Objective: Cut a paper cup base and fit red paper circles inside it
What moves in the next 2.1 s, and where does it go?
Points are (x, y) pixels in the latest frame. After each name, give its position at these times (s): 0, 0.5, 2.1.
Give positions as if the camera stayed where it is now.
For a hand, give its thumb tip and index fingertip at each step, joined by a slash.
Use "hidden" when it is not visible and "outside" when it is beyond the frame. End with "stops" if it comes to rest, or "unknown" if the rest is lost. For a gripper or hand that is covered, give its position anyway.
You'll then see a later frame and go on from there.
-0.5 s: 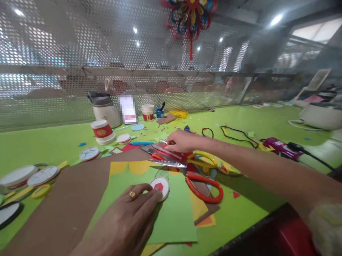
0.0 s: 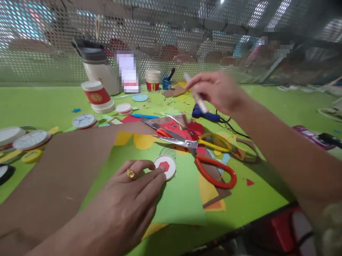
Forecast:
white and clear pen: (196, 94) (210, 121) (187, 147)
left hand: (154, 193)/(176, 173) (161, 211)/(170, 178) (159, 203)/(165, 191)
right hand: (194, 92)/(183, 95) (194, 138)/(187, 140) (167, 157)/(169, 162)

